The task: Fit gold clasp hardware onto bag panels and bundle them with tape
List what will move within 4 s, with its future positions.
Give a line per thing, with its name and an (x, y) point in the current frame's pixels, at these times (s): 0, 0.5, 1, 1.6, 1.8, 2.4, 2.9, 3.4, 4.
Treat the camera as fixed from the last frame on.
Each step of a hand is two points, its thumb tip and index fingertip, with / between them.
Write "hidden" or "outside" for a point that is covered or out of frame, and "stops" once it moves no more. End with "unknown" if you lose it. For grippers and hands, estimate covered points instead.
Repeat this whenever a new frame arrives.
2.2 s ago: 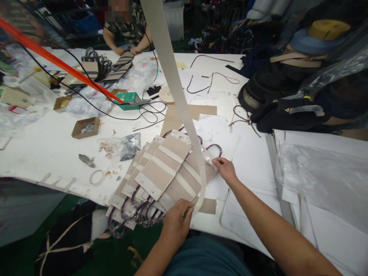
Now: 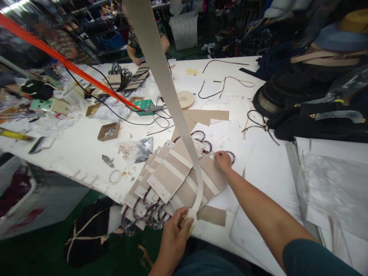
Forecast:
long beige tape strip: (174, 106) (190, 100) (205, 90) (219, 129) (212, 123) (192, 92) (179, 88) (166, 86) (169, 93)
left hand: (191, 217)/(190, 209) (185, 208)/(188, 196) (162, 206)/(167, 210) (167, 191)/(170, 196) (166, 191)/(169, 193) (162, 195)/(166, 189) (160, 202)/(159, 182) (157, 203)/(163, 201) (152, 190)/(160, 189)
right hand: (217, 152)/(217, 153) (187, 208)/(186, 210) (188, 179)/(190, 182) (197, 147)/(201, 144) (199, 145)/(202, 145) (163, 189)/(165, 190) (159, 202)/(165, 188) (158, 199)/(168, 185) (165, 198)/(165, 201)

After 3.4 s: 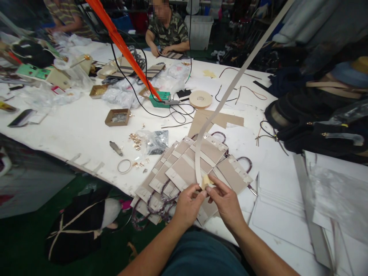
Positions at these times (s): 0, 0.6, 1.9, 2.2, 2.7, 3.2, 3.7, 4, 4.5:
long beige tape strip: (236, 81) (232, 88) (246, 96) (249, 95) (262, 90) (265, 104) (255, 110) (252, 143) (242, 135)
left hand: (207, 192)/(207, 192) (197, 179)/(200, 180) (194, 185)/(199, 184) (186, 182)/(186, 174) (203, 183)/(206, 181) (206, 173)/(206, 178) (204, 171)/(205, 174) (200, 175)/(201, 178) (199, 174)/(199, 177)
right hand: (207, 188)/(207, 177) (212, 188)/(209, 191) (205, 186)/(198, 183) (206, 185)/(202, 183) (209, 182)/(207, 183) (211, 173)/(209, 171) (233, 145)/(232, 149) (213, 136)/(214, 139) (204, 135)/(205, 137)

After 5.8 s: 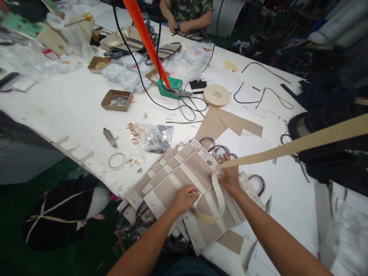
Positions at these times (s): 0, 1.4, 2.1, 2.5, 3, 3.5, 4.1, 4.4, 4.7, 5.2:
long beige tape strip: (265, 156) (259, 107) (274, 139) (282, 109) (248, 106) (249, 115) (231, 108) (258, 130) (279, 148) (277, 146)
beige striped bag panel with handles: (217, 211) (217, 211) (217, 211) (220, 209) (228, 237) stops
left hand: (198, 195)/(199, 194) (206, 199)/(208, 202) (198, 201)/(202, 191) (209, 206)/(206, 208) (217, 212)/(211, 212) (215, 207)/(209, 211) (215, 207)/(210, 212) (216, 204)/(210, 207) (223, 211)/(224, 206) (231, 213)/(229, 211)
right hand: (214, 170)/(221, 157) (217, 172)/(215, 174) (212, 159)/(211, 156) (237, 175)/(234, 170) (230, 169)/(232, 162) (227, 161)/(225, 159) (212, 152)/(210, 155) (223, 178)/(218, 174) (226, 209)/(221, 208) (239, 212)/(235, 213)

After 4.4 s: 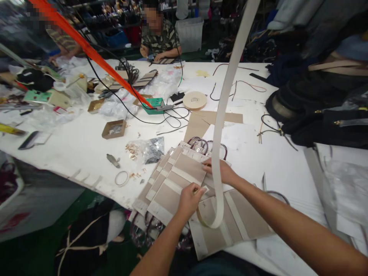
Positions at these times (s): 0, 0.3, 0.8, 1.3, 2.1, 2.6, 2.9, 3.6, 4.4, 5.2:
long beige tape strip: (220, 119) (242, 128) (242, 128) (245, 114) (220, 109) (196, 109) (191, 111) (229, 108) (244, 110) (248, 120)
left hand: (203, 189)/(200, 195) (211, 194)/(211, 190) (220, 195)/(219, 194) (223, 187)/(221, 188) (211, 179)/(212, 178) (210, 182)/(210, 175) (210, 183)/(209, 181) (209, 183)/(210, 183) (209, 181)/(210, 183) (207, 189)/(212, 183)
right hand: (204, 167)/(201, 165) (214, 192)/(211, 193) (225, 192)/(224, 194) (232, 169)/(230, 173) (228, 161)/(227, 160) (213, 173)/(209, 173) (209, 183)/(210, 185) (215, 181)/(213, 182) (216, 178)/(213, 179) (215, 158)/(216, 157)

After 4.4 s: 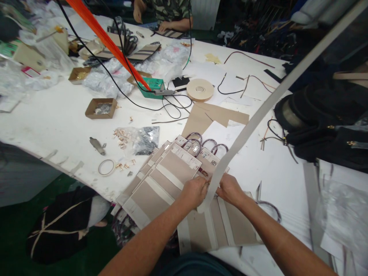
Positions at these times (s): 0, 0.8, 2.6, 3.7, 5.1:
long beige tape strip: (262, 113) (263, 126) (260, 111) (239, 102) (270, 156)
beige striped bag panel with handles: (204, 186) (204, 186) (204, 186) (220, 186) (216, 189)
left hand: (206, 186)/(206, 187) (202, 193)/(208, 188) (199, 191)/(201, 193) (200, 190)/(202, 191) (203, 184)/(204, 187)
right hand: (214, 184)/(210, 184) (215, 161)/(215, 159) (208, 156)/(207, 155) (238, 179)/(235, 169) (208, 182)/(209, 185)

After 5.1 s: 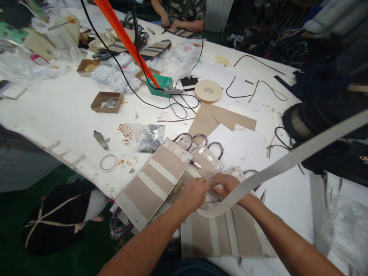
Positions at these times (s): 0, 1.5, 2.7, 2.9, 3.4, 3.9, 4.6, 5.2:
long beige tape strip: (282, 165) (283, 121) (294, 123) (284, 121) (302, 152) (310, 135) (260, 162) (267, 107)
left hand: (207, 188)/(209, 191) (205, 190)/(200, 190) (206, 188)/(208, 187) (203, 190)/(206, 187) (207, 192)/(206, 190) (203, 191)/(202, 196) (181, 188)/(181, 189) (153, 169)/(151, 173)
right hand: (213, 187)/(214, 190) (215, 170)/(216, 161) (221, 166)/(219, 167) (219, 164)/(219, 164) (221, 170)/(224, 161) (207, 191)/(207, 193) (200, 150)/(201, 149) (199, 158)/(198, 156)

